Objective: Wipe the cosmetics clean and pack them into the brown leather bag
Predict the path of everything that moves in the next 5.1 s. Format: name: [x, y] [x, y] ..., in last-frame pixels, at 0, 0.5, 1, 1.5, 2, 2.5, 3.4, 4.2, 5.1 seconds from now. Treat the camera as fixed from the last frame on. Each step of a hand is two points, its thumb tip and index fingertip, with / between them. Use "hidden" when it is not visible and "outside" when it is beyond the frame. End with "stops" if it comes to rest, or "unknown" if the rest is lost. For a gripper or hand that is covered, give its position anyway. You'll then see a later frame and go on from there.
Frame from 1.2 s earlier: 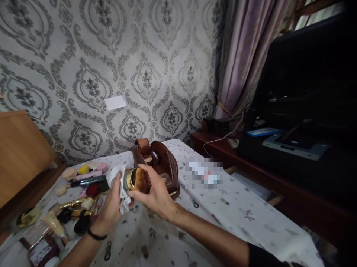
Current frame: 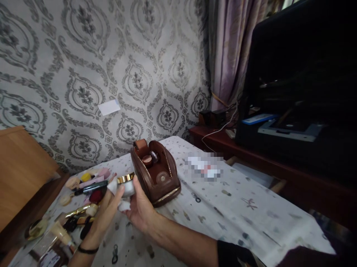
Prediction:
frosted jar with gold lid: [127, 185] [125, 193] [149, 150] [151, 157] [152, 159] [152, 161] stops
white wipe: [120, 199] [128, 226] [137, 233] [142, 232] [143, 232] [143, 234] [144, 233] [144, 235] [142, 237]
right hand: [134, 175]/[121, 179] [139, 182]/[117, 196] [127, 214]/[122, 229] [130, 212]/[121, 223] [129, 213]/[122, 224] [129, 214]/[120, 225] stops

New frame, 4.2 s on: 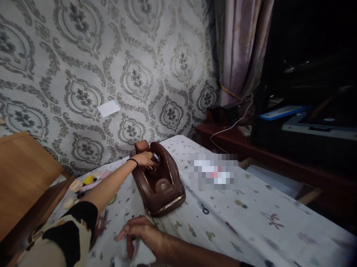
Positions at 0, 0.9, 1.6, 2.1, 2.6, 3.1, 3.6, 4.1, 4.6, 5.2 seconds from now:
left hand: [157, 167]/[151, 168] [157, 162]/[153, 159] [158, 159]/[156, 155] [159, 159]/[157, 155] [156, 157]/[153, 155] unknown

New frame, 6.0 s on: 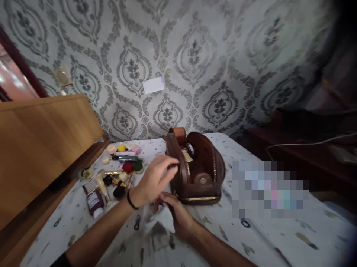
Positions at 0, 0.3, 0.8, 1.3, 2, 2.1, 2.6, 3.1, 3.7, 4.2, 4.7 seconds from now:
white wipe: [161, 220] [153, 206] [138, 213] [84, 184] [82, 192] [74, 191] [104, 205] [150, 225] [142, 191] [155, 207] [149, 205]
square gold compact: [90, 186] [90, 186] [90, 186] [90, 186] [87, 185] [82, 182] [145, 205] [149, 203] [153, 200] [148, 193] [154, 194]
left hand: [175, 167]/[179, 163] [157, 214]/[160, 192] [136, 207]/[146, 196] [89, 182]/[89, 178] [90, 184]/[83, 184] [83, 178]/[77, 179] [144, 229]/[149, 219] [156, 202]/[162, 195] [144, 194]/[146, 182] [153, 213]/[157, 196] [152, 219]/[160, 214]
right hand: [158, 196]/[153, 200] [159, 193]/[155, 191] [155, 194]/[150, 193] [138, 198]/[136, 202] [134, 205]/[129, 208] [134, 205]/[129, 208] [152, 186]/[139, 190] [145, 195]/[138, 200] [157, 188]/[147, 189] [158, 186]/[150, 187] [159, 185]/[149, 188]

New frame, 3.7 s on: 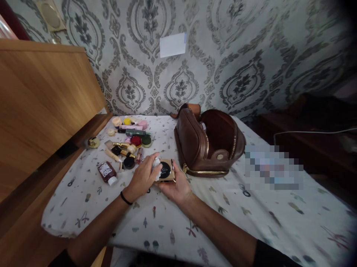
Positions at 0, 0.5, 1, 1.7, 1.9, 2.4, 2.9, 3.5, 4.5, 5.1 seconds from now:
white wipe: [157, 162] [171, 176] [166, 174] [158, 171] [153, 172] [143, 166] [152, 175] [162, 177] [153, 172] [167, 193]
square gold compact: [165, 171] [162, 165] [167, 166] [167, 168] [164, 173] [155, 179] [155, 183] [161, 185] [158, 176] [157, 170]
left hand: [159, 165]/[160, 154] [169, 181]/[174, 167] [169, 186]/[176, 182] [155, 171]/[160, 162] [151, 167]/[153, 160] [148, 157]/[146, 162] [155, 160]/[152, 170] [171, 200]/[171, 168] [160, 184]/[156, 162] [158, 194]/[168, 184]
right hand: [169, 161]/[161, 161] [170, 159]/[165, 160] [172, 159]/[163, 160] [169, 158]/[162, 157] [164, 161]/[159, 162] [162, 162]/[146, 172] [157, 163]/[147, 178] [166, 158]/[149, 168] [164, 160]/[150, 166] [169, 159]/[150, 162]

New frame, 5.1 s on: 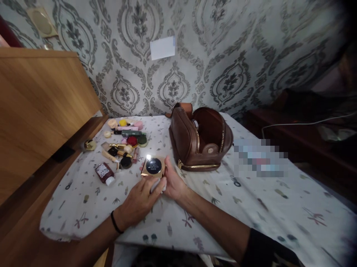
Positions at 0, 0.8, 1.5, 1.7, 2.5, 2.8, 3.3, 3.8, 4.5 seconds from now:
white wipe: [163, 188] [148, 171] [151, 172] [150, 170] [168, 173] [163, 178] [157, 170] [152, 179] [147, 177]
square gold compact: [153, 167] [157, 172] [163, 173] [164, 170] [165, 164] [163, 163] [161, 170] [162, 166] [161, 167]
left hand: [155, 190]/[163, 179] [147, 167]/[152, 156] [152, 159]/[153, 168] [152, 158]/[155, 162] [163, 181]/[173, 176] [159, 186]/[168, 182] [151, 172]/[162, 165] [151, 176]/[157, 167] [144, 176]/[149, 169]
right hand: [165, 156]/[146, 160] [160, 157]/[151, 165] [160, 157]/[155, 169] [162, 155]/[155, 164] [165, 155]/[159, 159] [173, 152]/[156, 157] [161, 160]/[155, 162] [166, 156]/[157, 155] [164, 159]/[154, 154]

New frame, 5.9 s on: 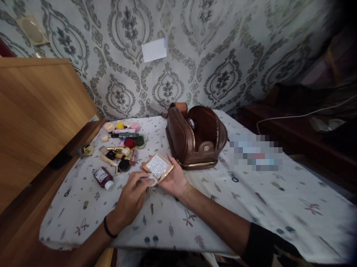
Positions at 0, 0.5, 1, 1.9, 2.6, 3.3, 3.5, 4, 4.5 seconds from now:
white wipe: [151, 180] [139, 183] [142, 174] [163, 181] hidden hidden [147, 171] stops
square gold compact: [158, 167] [151, 180] [158, 169] [157, 168] [156, 170] [168, 158] [169, 151] [213, 114] [205, 123]
left hand: [143, 184]/[155, 181] [139, 165]/[143, 160] [141, 172]/[143, 165] [161, 190]/[169, 186] [156, 177]/[152, 155] [163, 164]/[173, 143] [163, 151]/[173, 130] [220, 118]/[216, 106] [206, 128]/[205, 119]
right hand: [164, 155]/[151, 156] [152, 164]/[147, 164] [163, 158]/[154, 155] [160, 156]/[154, 162] [163, 153]/[151, 160] [179, 155]/[167, 154] [186, 155]/[166, 155] [166, 169]/[157, 174] [166, 170]/[156, 174]

